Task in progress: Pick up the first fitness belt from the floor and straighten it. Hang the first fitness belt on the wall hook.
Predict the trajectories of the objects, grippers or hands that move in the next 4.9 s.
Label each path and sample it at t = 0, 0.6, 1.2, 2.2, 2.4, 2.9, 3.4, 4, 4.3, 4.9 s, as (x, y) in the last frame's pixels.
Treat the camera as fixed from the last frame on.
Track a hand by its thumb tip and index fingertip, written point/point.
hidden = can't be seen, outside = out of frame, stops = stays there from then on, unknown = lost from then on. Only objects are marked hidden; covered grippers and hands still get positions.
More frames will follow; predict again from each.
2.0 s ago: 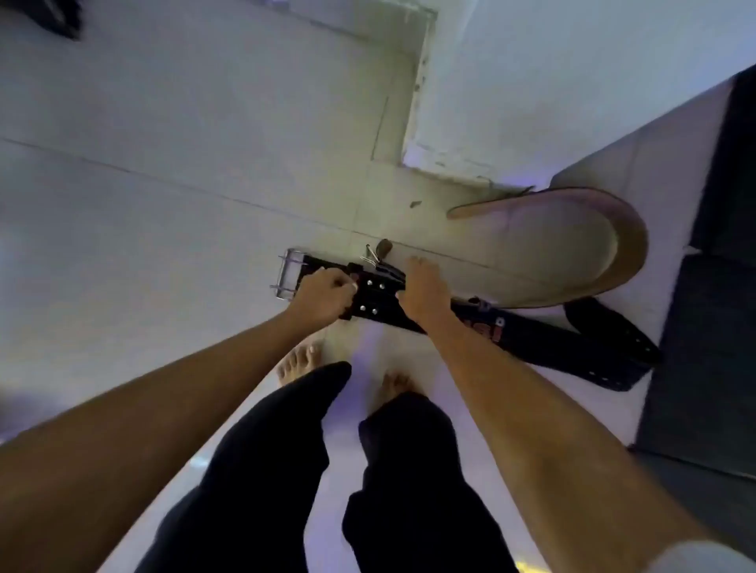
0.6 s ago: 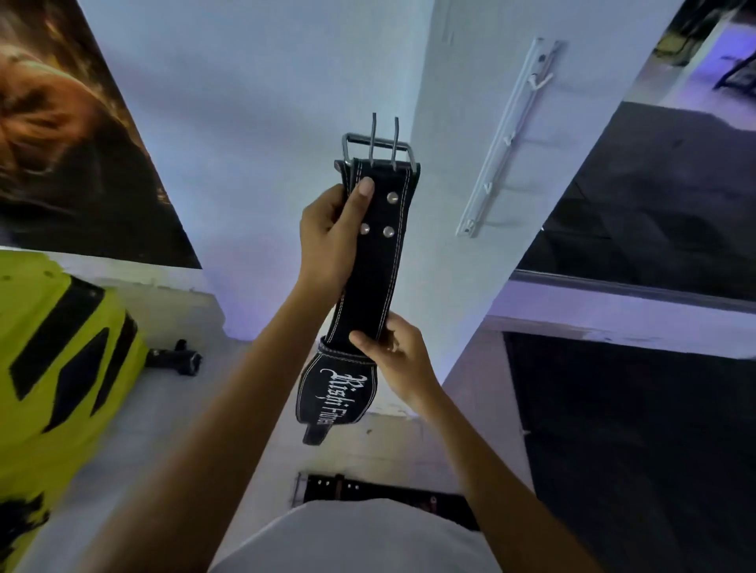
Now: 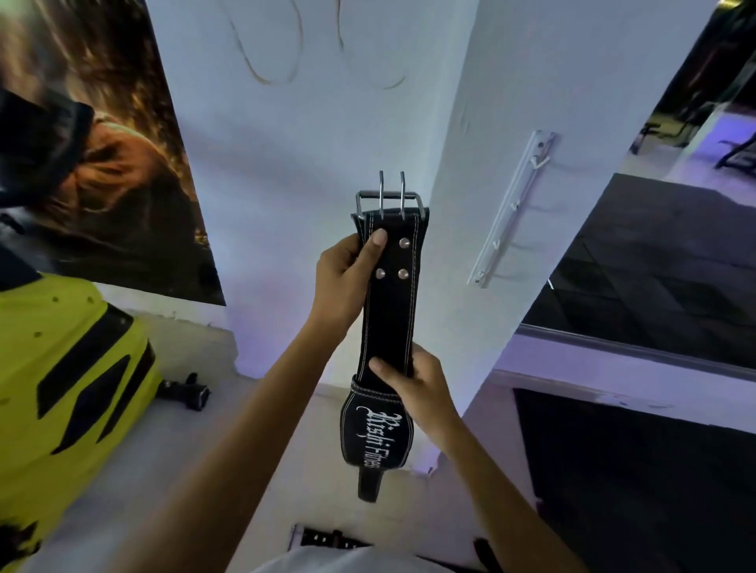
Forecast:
black Rishi Fitness leather belt: (377, 428) (383, 449) (391, 430) (388, 441) (416, 405) (550, 204) (590, 96) (580, 134) (542, 195) (542, 195)
left hand: (380, 232)/(385, 261) (402, 366)/(394, 359) (404, 363)/(396, 362) (436, 249)/(421, 215) (472, 191)/(452, 128) outside outside outside outside (389, 335)/(389, 332)
right hand: (371, 362)/(372, 354) (421, 271)/(415, 269) (419, 277)/(415, 275) (450, 255)/(482, 215) (480, 198)/(535, 138) outside outside outside outside (406, 340)/(405, 330)

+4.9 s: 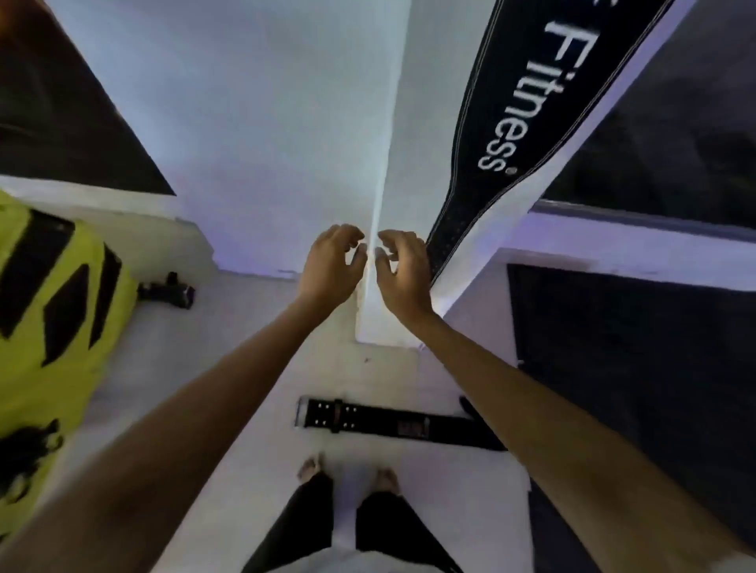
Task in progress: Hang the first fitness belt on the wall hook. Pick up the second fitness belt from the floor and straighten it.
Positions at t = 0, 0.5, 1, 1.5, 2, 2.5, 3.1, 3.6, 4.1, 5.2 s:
black USI belt with red logo: (419, 426) (419, 426) (413, 424) (370, 418) (362, 375) (330, 356) (339, 380) (346, 354) (374, 339) (366, 382)
left hand: (360, 247)/(360, 241) (308, 407)/(311, 410) (332, 441)/(332, 442) (322, 388)/(330, 400) (341, 301)/(347, 311) (342, 197)/(348, 206) (342, 204)/(346, 218) (360, 144)/(361, 128) (374, 254)/(376, 236) (379, 153)/(393, 202)
right hand: (383, 251)/(381, 237) (334, 404)/(336, 396) (333, 426)/(337, 400) (329, 386)/(333, 385) (344, 305)/(349, 308) (369, 126)/(370, 135) (352, 255)/(358, 236) (368, 230)/(385, 201) (390, 207)/(410, 185) (434, 201)/(448, 213)

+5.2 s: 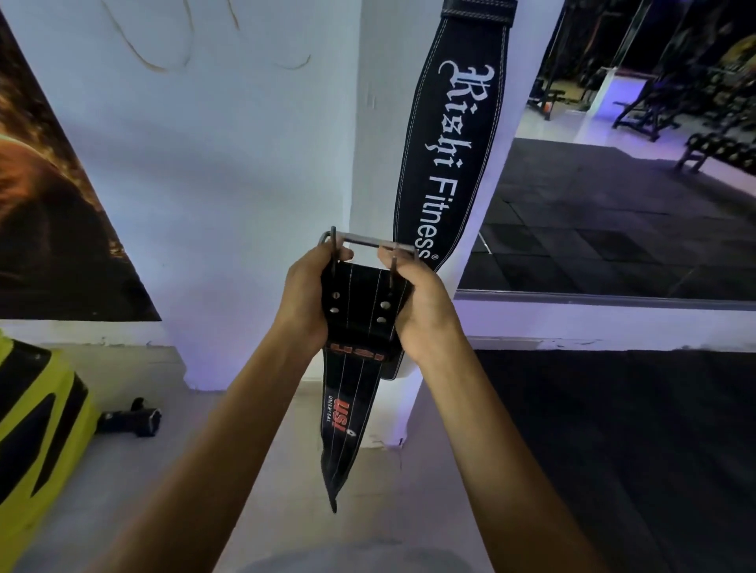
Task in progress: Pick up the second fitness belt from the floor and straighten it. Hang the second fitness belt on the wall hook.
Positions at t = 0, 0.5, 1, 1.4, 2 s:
black USI belt with red logo: (347, 402) (390, 347) (475, 124) (478, 9) outside
left hand: (342, 237)/(352, 259) (377, 144)/(396, 153) outside outside outside
right hand: (374, 257)/(382, 261) (443, 154)/(440, 151) outside outside outside

